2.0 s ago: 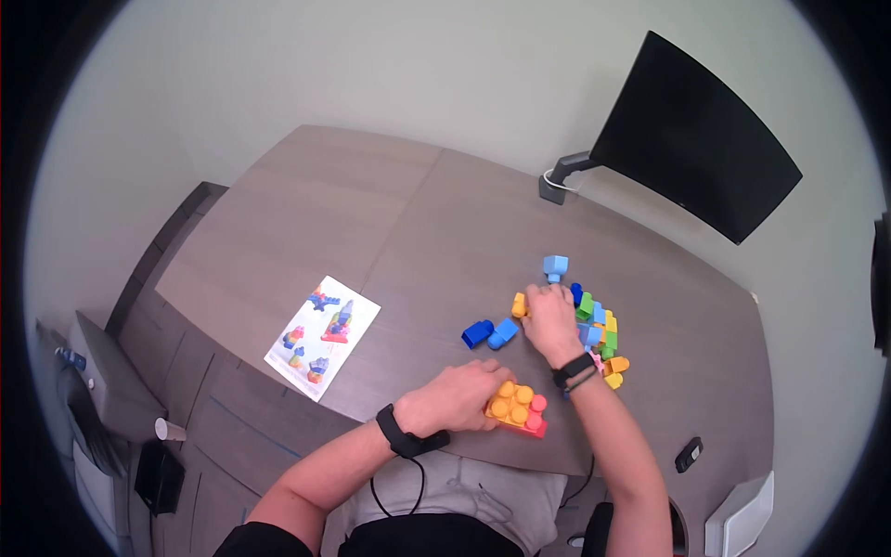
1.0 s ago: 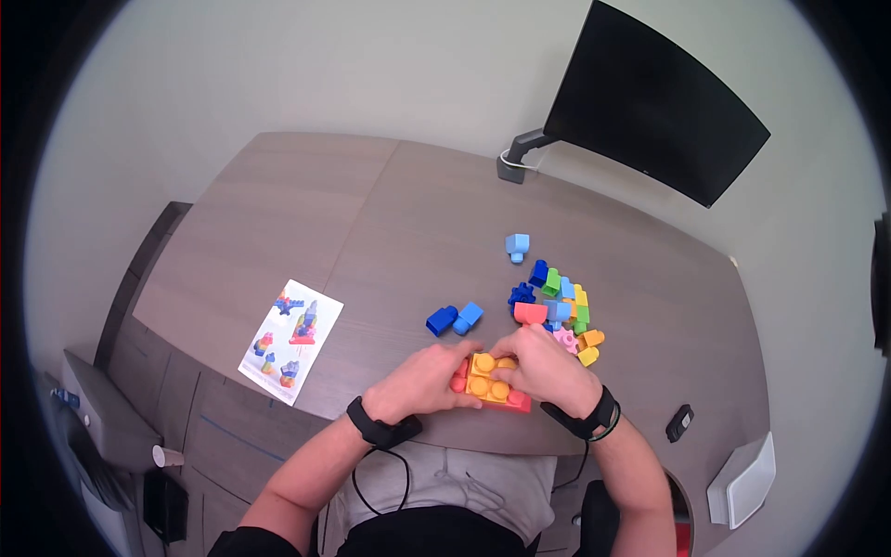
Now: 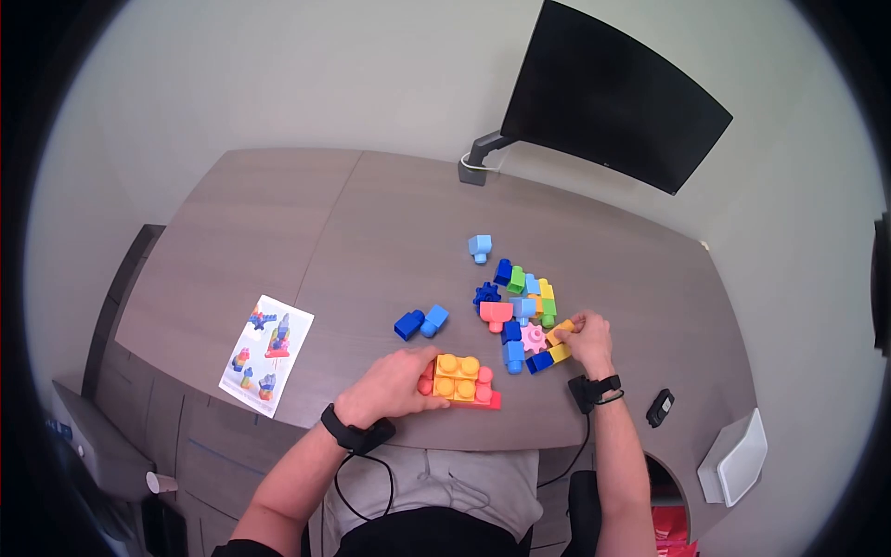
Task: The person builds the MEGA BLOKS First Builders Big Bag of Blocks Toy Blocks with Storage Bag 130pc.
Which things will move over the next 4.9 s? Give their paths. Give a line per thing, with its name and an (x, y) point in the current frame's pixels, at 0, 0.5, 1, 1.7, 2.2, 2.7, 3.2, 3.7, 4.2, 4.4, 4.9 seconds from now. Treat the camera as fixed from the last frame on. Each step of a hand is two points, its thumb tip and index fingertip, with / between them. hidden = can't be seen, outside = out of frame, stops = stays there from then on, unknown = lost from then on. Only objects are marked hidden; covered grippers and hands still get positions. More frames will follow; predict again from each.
orange single-stud block: (561, 331) (494, 366) (490, 372) (488, 374) (488, 374) (488, 374) (488, 374) (488, 374) (488, 374) (488, 374) (489, 385)
orange single-stud block: (537, 304) (537, 304) (537, 304) (543, 305) (510, 341) (498, 344) (481, 351) (419, 349) (425, 369) (425, 369) (422, 384)
light blue block: (523, 309) (523, 309) (523, 309) (523, 309) (474, 334) (374, 335) stops
left hand: (442, 405)/(441, 359) (442, 405)/(440, 360) (443, 404)/(441, 360) (446, 408)/(440, 358) (468, 380)/(460, 314) (377, 347)/(369, 325) (422, 350)/(409, 307) (413, 364)/(415, 332) (419, 382)/(428, 359) (421, 384)/(429, 361) (416, 423)/(428, 378)
right hand: (557, 333)/(574, 325) (487, 384)/(504, 357) (492, 382)/(502, 356) (550, 306)/(548, 298) (524, 336)/(511, 323) (520, 339)/(507, 325) (500, 350)/(489, 336) (499, 359)/(496, 344) (492, 379)/(492, 365) (493, 381)/(493, 367) (485, 411)/(494, 376)

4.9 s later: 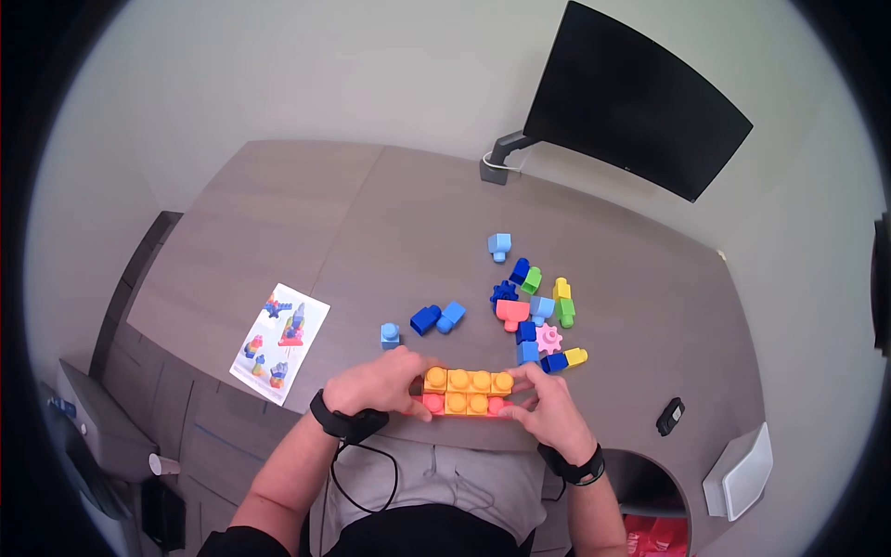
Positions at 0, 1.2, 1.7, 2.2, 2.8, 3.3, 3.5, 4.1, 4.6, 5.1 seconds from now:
left hand: (427, 418)/(442, 373) (429, 417)/(447, 370) (434, 411)/(444, 357) (438, 383)/(437, 362) (431, 372)/(435, 334) (439, 379)/(440, 367) (439, 375)/(440, 363) (382, 325)/(379, 309) (387, 312)/(383, 292) (457, 412)/(469, 368)
right hand: (497, 409)/(508, 375) (492, 422)/(511, 374) (489, 421)/(511, 372) (513, 398)/(513, 376) (533, 393)/(538, 368) (509, 398)/(513, 389) (509, 397)/(514, 390) (599, 354)/(605, 344) (598, 379)/(609, 362) (581, 391)/(598, 373)

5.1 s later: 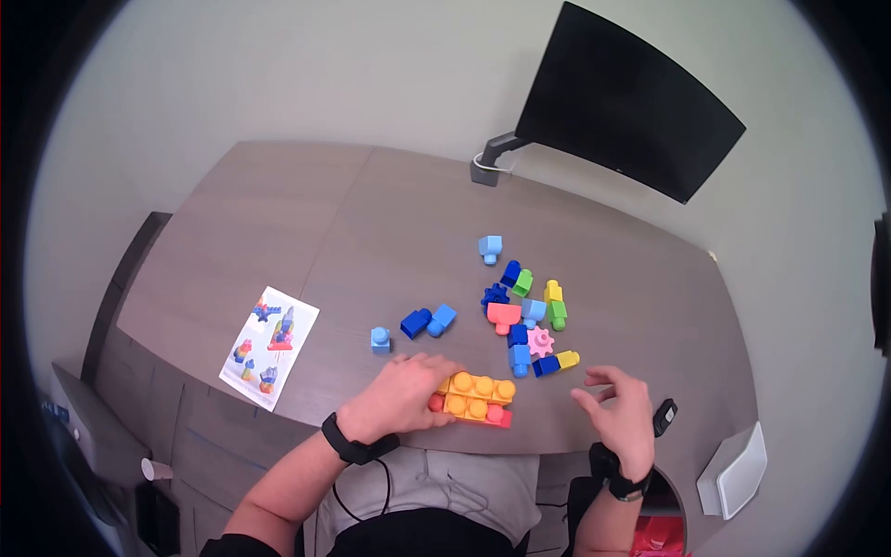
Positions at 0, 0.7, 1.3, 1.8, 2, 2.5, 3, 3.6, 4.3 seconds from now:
yellow single-stud block: (567, 359) (573, 377) (580, 393) (571, 397) (576, 397) (569, 406) stops
left hand: (449, 417)/(461, 373) (447, 403)/(446, 344) (449, 390)/(448, 355) (443, 377)/(439, 345) (448, 385)/(446, 352) (434, 414)/(447, 346) (432, 402)/(451, 362) (443, 412)/(447, 364) (434, 404)/(438, 337)
right hand: (575, 394)/(591, 376) (569, 376)/(565, 361) (570, 405)/(590, 379) (562, 404)/(581, 381) (569, 407)/(590, 376) (499, 434)/(519, 421) (496, 419)/(504, 417) (507, 413)/(525, 372) (540, 387)/(539, 341)

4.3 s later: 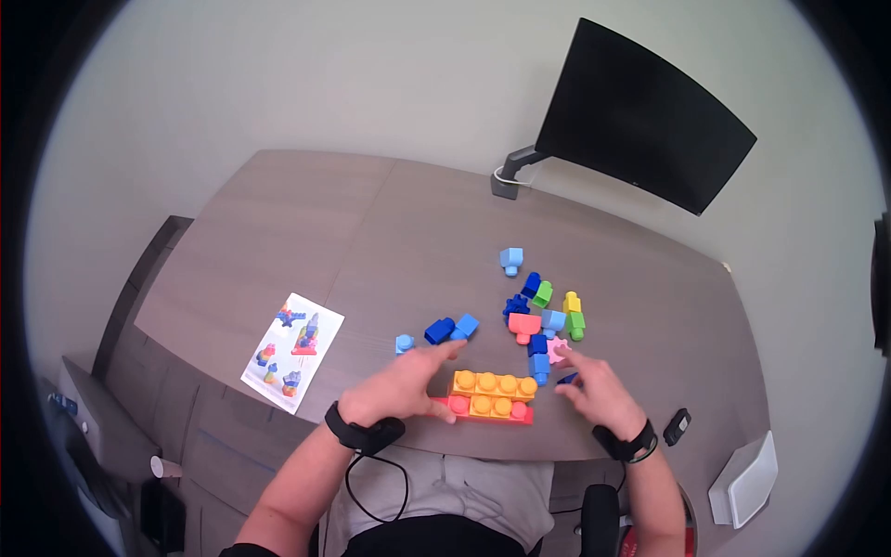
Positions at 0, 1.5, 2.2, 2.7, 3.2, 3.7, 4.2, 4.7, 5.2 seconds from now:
dark blue block: (440, 330) (431, 339) (467, 355) (490, 376) stops
dark blue block: (568, 379) (571, 385) (560, 364) (519, 381) stops
dark blue block: (537, 344) (537, 344) (537, 344) (537, 344) (537, 344) (539, 340) (550, 326) (478, 357) (455, 337)
left hand: (457, 409)/(462, 345) (428, 352)/(418, 335) (458, 370)/(455, 338) (482, 394)/(481, 363) (485, 396)/(484, 356) (449, 334)/(439, 321) (457, 351)/(454, 329) (471, 377)/(473, 329) (452, 356)/(460, 319)
right hand: (559, 394)/(558, 349) (574, 398)/(573, 378) (551, 379)/(570, 358) (522, 395)/(524, 366) (544, 362)/(549, 336) (532, 347)/(553, 351) (549, 335)/(563, 329) (507, 353)/(498, 324) (534, 295)/(538, 273)

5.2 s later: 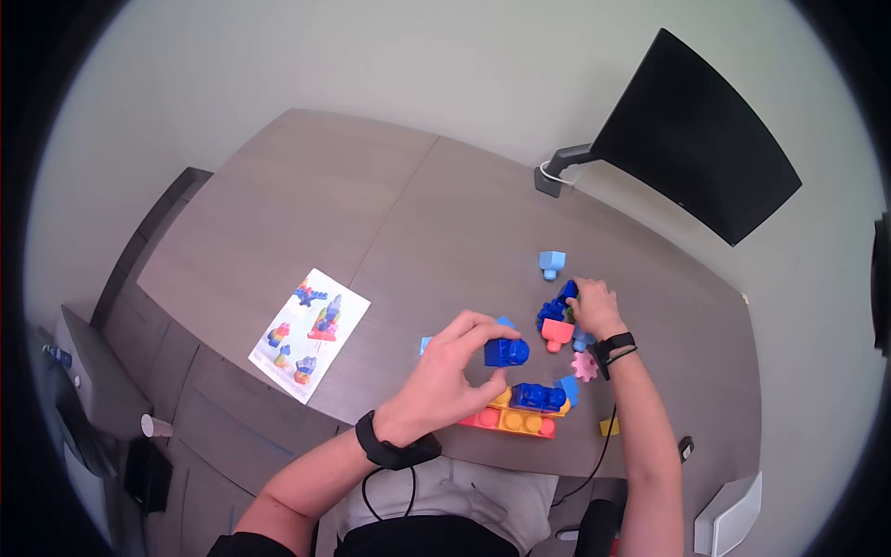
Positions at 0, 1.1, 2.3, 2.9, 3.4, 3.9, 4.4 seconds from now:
red and orange block assembly: (517, 414) (517, 414) (535, 416) (537, 421) (540, 430) stops
yellow single-stud block: (608, 427) (608, 427) (608, 427) (608, 427) (608, 427) (574, 435) (667, 396)
yellow single-stud block: (608, 318) (608, 318) (618, 302) (573, 411) stops
dark blue block: (505, 352) (540, 387) (546, 391) stops
dark blue block: (569, 291) (572, 392) stops
left hand: (497, 371)/(513, 334) (532, 407)/(549, 369) (525, 412)/(545, 376) (523, 415)/(547, 376) (528, 417)/(547, 370) (529, 424)/(539, 402) (543, 442)/(549, 421)
right hand: (569, 304)/(576, 281) (567, 414)/(592, 382) (609, 311)/(620, 292) (579, 430)/(601, 385) (604, 443)/(609, 407) (576, 427)/(583, 411) (641, 402)/(658, 384)

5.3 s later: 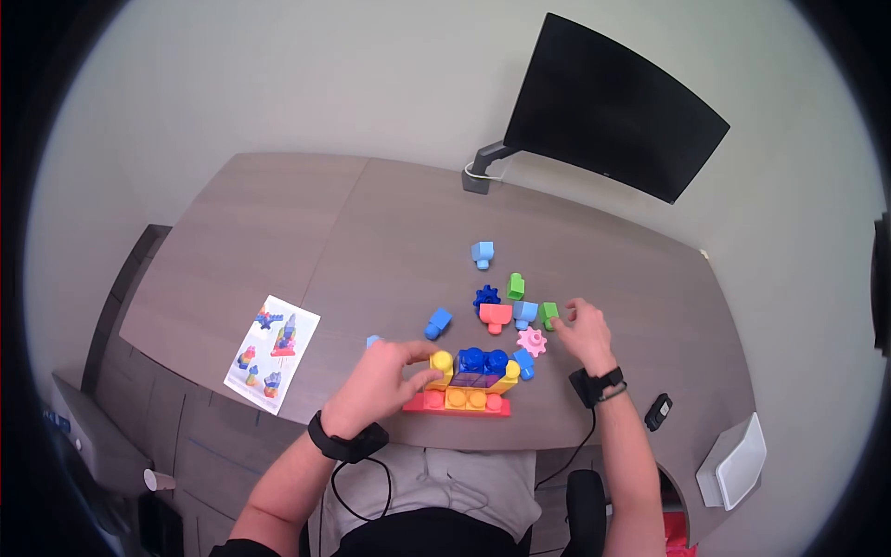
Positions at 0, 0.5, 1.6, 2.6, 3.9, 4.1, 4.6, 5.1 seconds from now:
green single-stud block: (550, 315) (548, 314) (522, 365) hidden (525, 366) stops
green single-stud block: (517, 285) (517, 285) (519, 285) (453, 361) stops
medium blue block: (525, 363) (525, 363) hidden hidden hidden hidden hidden (546, 336)
left hand: (437, 376)/(436, 354) (440, 379)/(440, 356) (443, 376)/(443, 354) (449, 383)/(447, 324) (448, 376)/(450, 342) (448, 375)/(448, 340) (440, 378)/(443, 340) (376, 355)/(383, 305)
right hand: (554, 321)/(570, 308) (551, 327)/(556, 309) (513, 288)/(516, 276) (460, 398)/(452, 333) (506, 385)/(511, 364) (504, 385)/(510, 366) (512, 393)/(516, 365) (545, 351)/(556, 335)

